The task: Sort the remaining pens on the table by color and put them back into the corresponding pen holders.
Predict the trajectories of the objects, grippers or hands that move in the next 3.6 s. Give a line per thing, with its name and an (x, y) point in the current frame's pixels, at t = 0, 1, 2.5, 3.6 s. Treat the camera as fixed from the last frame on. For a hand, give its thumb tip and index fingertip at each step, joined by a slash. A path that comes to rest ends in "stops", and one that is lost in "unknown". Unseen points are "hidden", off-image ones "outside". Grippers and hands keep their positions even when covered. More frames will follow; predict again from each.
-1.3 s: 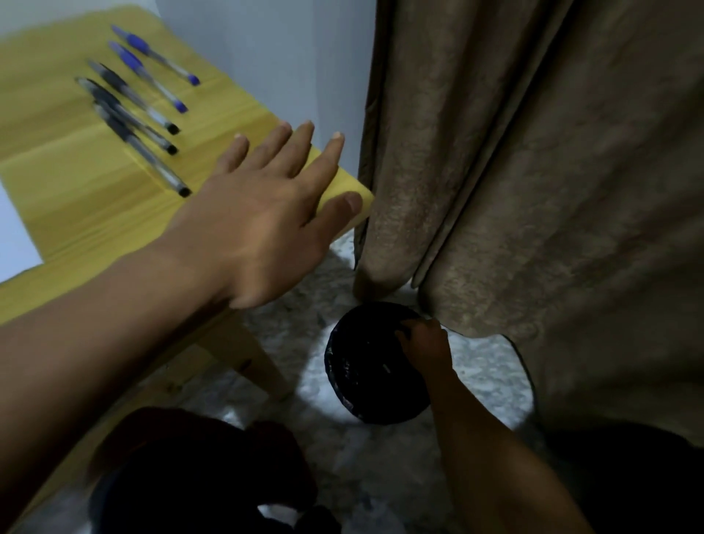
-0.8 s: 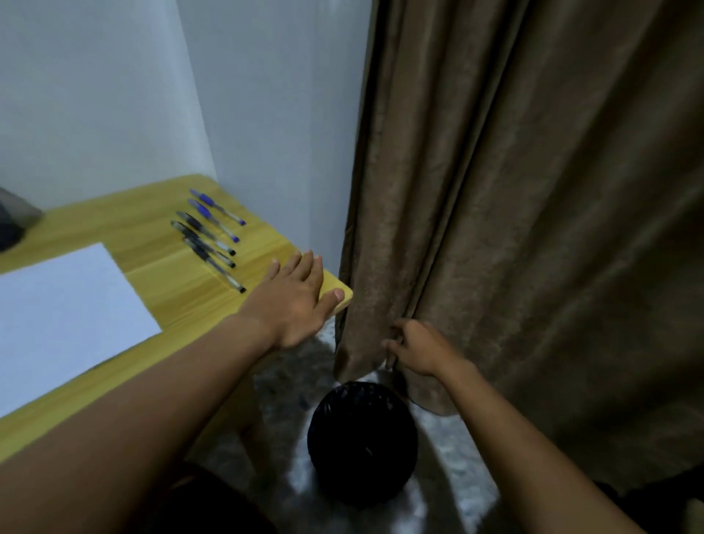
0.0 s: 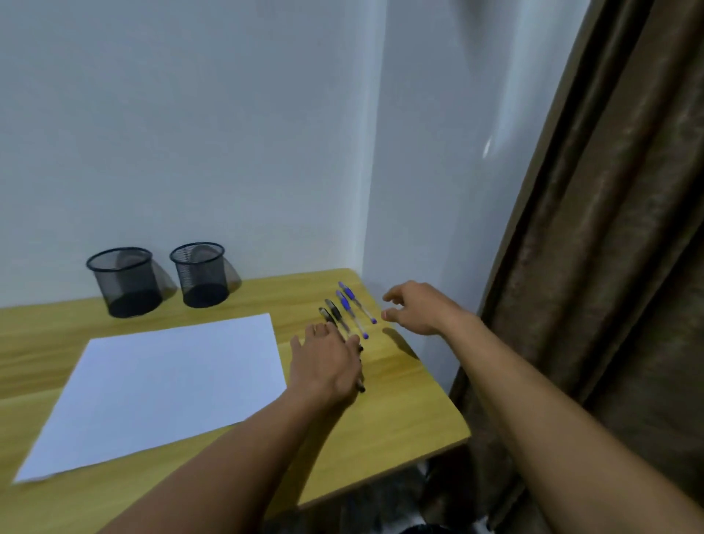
bunch of three black pens: (334, 318) (332, 323) (280, 247) (92, 190)
pair of blue pens: (354, 308) (370, 314) (334, 254) (201, 221)
left hand: (351, 334)/(335, 339) (337, 316)/(328, 313) (283, 253)/(286, 241) (90, 193)/(77, 181)
right hand: (381, 314)/(385, 296) (375, 319)/(374, 314) (334, 260)/(331, 257) (195, 230)/(199, 224)

